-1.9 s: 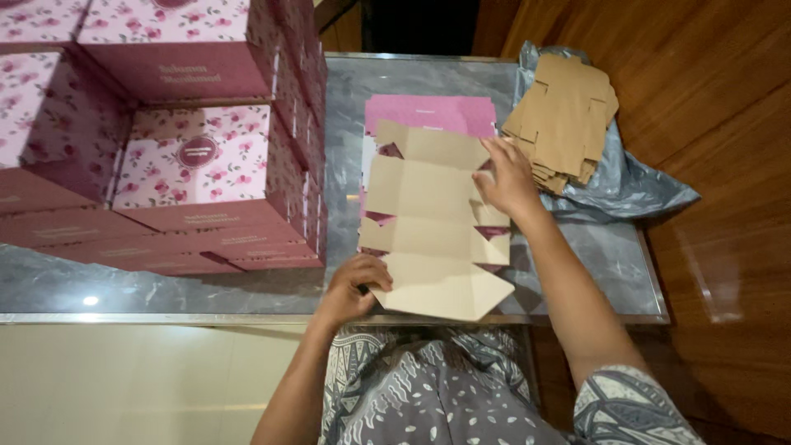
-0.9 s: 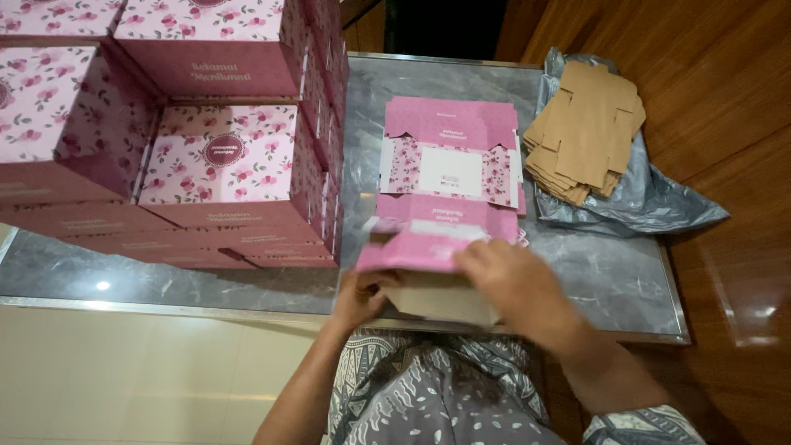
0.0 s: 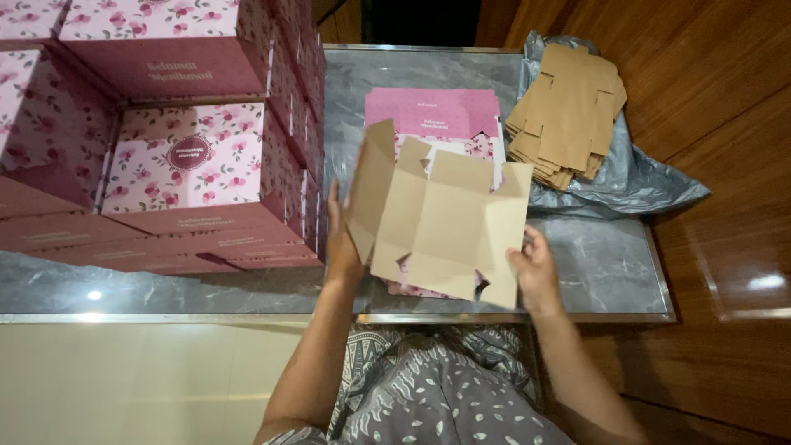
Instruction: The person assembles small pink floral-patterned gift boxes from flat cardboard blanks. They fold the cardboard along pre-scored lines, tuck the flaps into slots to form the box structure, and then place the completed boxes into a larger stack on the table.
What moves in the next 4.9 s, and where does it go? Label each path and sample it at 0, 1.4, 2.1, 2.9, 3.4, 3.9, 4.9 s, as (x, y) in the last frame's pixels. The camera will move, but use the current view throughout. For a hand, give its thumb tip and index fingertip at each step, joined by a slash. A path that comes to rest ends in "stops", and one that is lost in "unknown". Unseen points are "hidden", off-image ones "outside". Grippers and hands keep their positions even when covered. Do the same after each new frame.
pink floral cardboard gift box: (435, 222) (423, 208) (442, 205) (433, 192) (428, 188) (426, 192) (414, 184)
left hand: (359, 213)/(340, 182) (393, 239)/(398, 215) (422, 216)/(412, 194) (429, 217)/(423, 215) (422, 216)/(423, 208) (431, 189)/(435, 189) (466, 216)/(474, 244)
right hand: (510, 252)/(516, 228) (475, 253)/(476, 221) (436, 306)/(434, 292) (462, 256)/(470, 254) (473, 242)/(495, 220) (511, 207)/(508, 198) (474, 255)/(471, 236)

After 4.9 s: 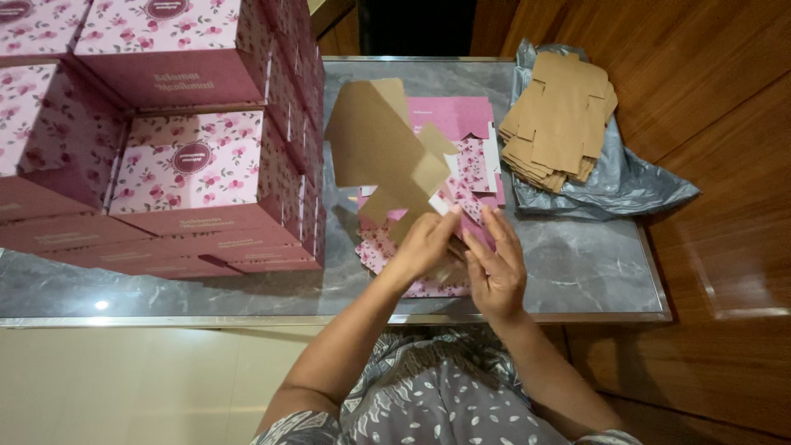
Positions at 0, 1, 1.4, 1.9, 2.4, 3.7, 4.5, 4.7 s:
pink floral cardboard gift box: (410, 179) (445, 187) (442, 181) (447, 177) (441, 175) (418, 209) (426, 196) (426, 198)
left hand: (461, 209)/(470, 238) (421, 247)/(421, 234) (405, 246)/(410, 232) (407, 249)/(416, 239) (406, 249)/(416, 239) (408, 221)/(442, 222) (418, 229)/(436, 251) (423, 231)/(441, 251)
right hand: (468, 247)/(465, 228) (501, 235)/(491, 219) (471, 228)/(465, 224) (454, 227)/(458, 223) (442, 235)/(437, 231) (473, 257)/(448, 230) (464, 229)/(465, 223) (464, 229)/(465, 223)

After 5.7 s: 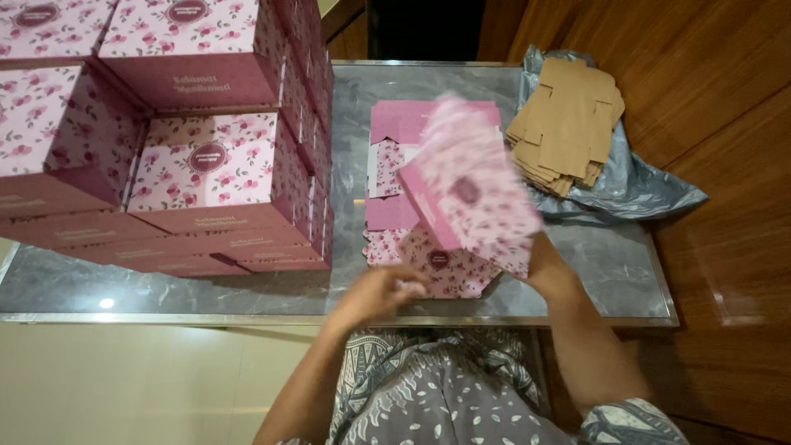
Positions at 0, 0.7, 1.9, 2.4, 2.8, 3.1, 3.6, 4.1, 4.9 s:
pink floral cardboard gift box: (467, 192) (437, 237) (434, 243) (432, 241) (432, 239) (432, 239) (441, 242) (454, 254) (417, 236)
left hand: (420, 294)/(423, 285) (395, 241)/(356, 201) (393, 241)/(389, 222) (391, 241)/(388, 218) (387, 237)/(386, 215) (390, 237)/(386, 215) (397, 245)/(397, 226) (428, 283)/(391, 211) (387, 271)/(363, 202)
right hand: (476, 253)/(471, 240) (527, 231)/(518, 211) (460, 262)/(482, 220) (458, 259)/(479, 219) (456, 259)/(477, 220) (455, 259)/(477, 219) (464, 263)/(487, 222) (486, 268)/(512, 231) (465, 274)/(491, 237)

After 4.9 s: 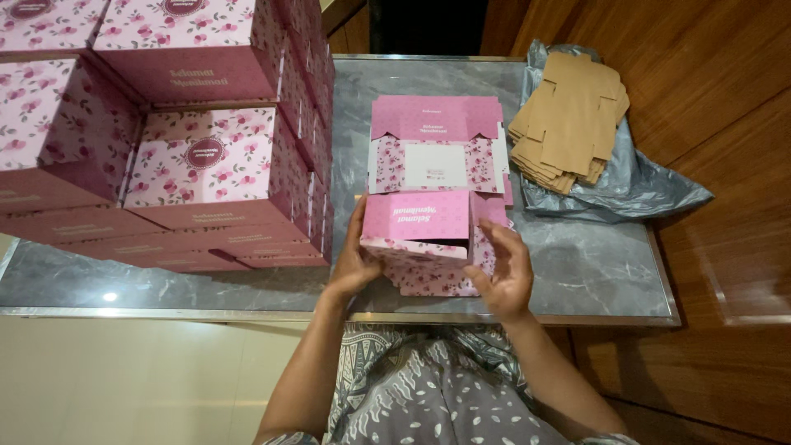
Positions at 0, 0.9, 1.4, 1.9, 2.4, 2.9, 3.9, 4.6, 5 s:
pink floral cardboard gift box: (418, 229) (429, 228) (431, 227) (437, 222) (434, 223) (434, 227) (434, 226) (201, 112) (165, 104)
left hand: (387, 265)/(363, 195) (392, 237)/(380, 188) (383, 236)/(380, 192) (379, 221)/(387, 179) (401, 224)/(394, 186) (406, 228)/(393, 193) (395, 212)/(372, 177) (169, 179)/(66, 135) (242, 193)/(212, 164)
right hand: (466, 267)/(492, 230) (469, 240)/(475, 214) (468, 239)/(476, 213) (470, 232)/(479, 204) (471, 235)/(470, 222) (470, 238)/(472, 228) (470, 238)/(485, 195) (297, 144)/(290, 99) (274, 170)/(259, 133)

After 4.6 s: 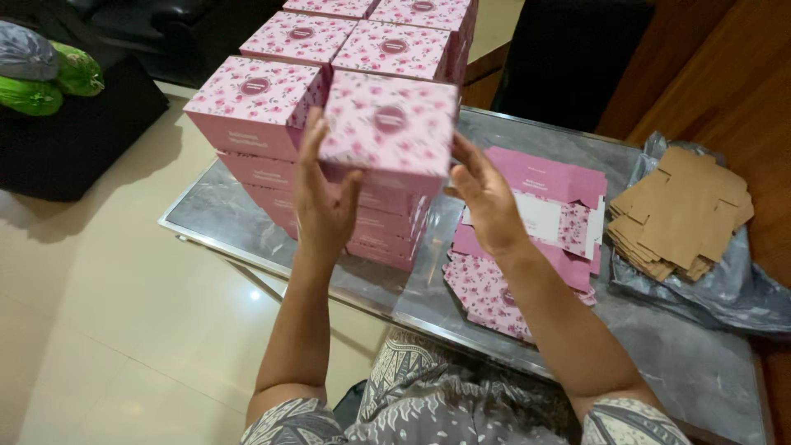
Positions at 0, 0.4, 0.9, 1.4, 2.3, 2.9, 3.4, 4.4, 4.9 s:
pink floral cardboard gift box: (388, 130) (360, 119) (359, 135) stops
pink floral cardboard box blank: (529, 237) (529, 237) (529, 237) (529, 237) (548, 223) (661, 200) (543, 204) (543, 209) (550, 213)
left hand: (362, 170)/(322, 124) (389, 197)/(382, 169) (379, 264)/(339, 249) (478, 272)/(458, 240) (480, 235)/(476, 219) (477, 205)/(470, 183) (534, 284)/(535, 255) (515, 310)/(513, 296) (509, 300)/(508, 290)
right hand: (458, 170)/(453, 136) (428, 185)/(420, 155) (438, 266)/(442, 240) (530, 306)/(548, 271) (524, 320)/(519, 306) (701, 250)/(703, 244) (565, 307)/(563, 297) (563, 317)/(572, 301) (546, 310)/(556, 305)

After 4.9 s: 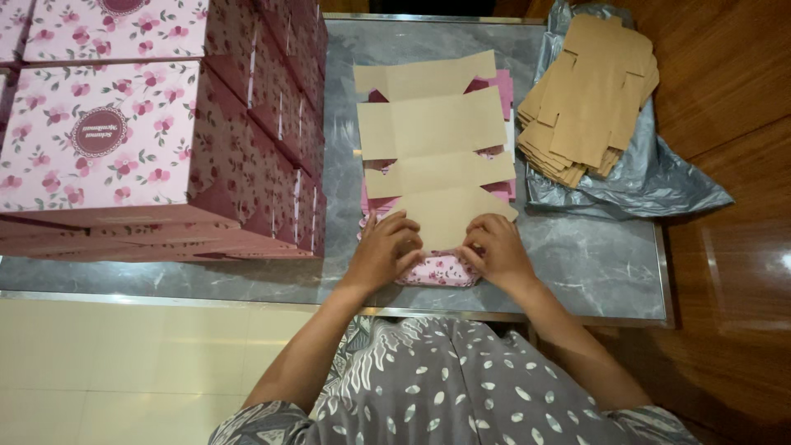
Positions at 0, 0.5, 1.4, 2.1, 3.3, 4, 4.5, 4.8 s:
pink floral cardboard box blank: (435, 157) (437, 172) (442, 178) (444, 169) (450, 202) (454, 219) (453, 143) (438, 147)
left hand: (420, 257)/(416, 246) (419, 242)/(416, 226) (392, 204)/(407, 206) (421, 228)/(397, 171) (393, 241)/(406, 228) (397, 249)/(403, 244) (352, 193)/(323, 168) (384, 201)/(340, 174)
right hand: (460, 252)/(468, 244) (470, 273)/(470, 262) (474, 261)/(459, 254) (455, 186)/(456, 167) (479, 152)/(476, 154) (470, 158)/(453, 141) (529, 149)/(520, 134) (473, 220)/(465, 208)

